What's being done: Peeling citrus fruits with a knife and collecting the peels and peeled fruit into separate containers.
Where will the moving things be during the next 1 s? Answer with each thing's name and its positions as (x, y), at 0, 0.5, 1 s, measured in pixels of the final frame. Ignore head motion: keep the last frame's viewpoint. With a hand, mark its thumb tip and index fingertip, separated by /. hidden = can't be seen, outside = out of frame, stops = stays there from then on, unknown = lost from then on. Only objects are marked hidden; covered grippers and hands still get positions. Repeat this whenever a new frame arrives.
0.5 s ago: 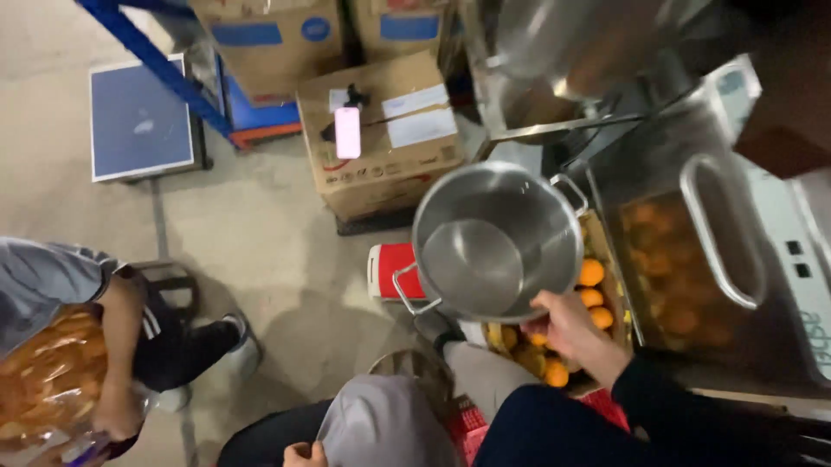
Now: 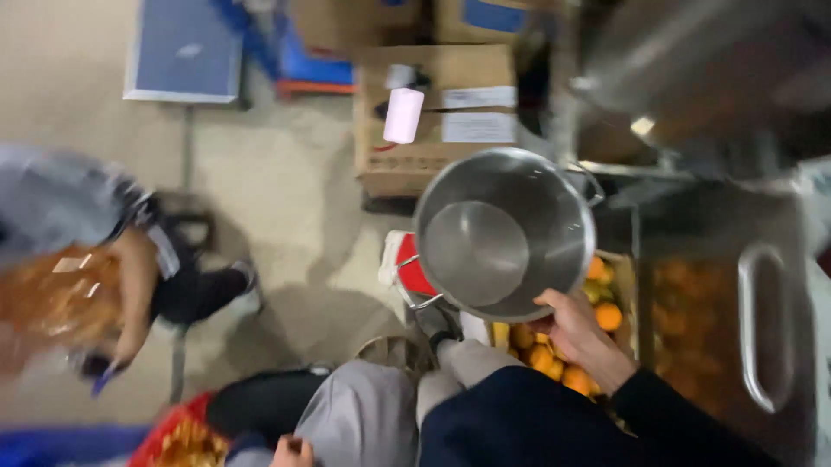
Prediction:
stainless steel stockpot: (504, 235) (419, 180) (216, 45)
left hand: (312, 423)/(307, 425) (357, 440)/(358, 442) unknown
right hand: (534, 295)/(542, 286) (465, 236)/(465, 228) (263, 78)/(269, 78)

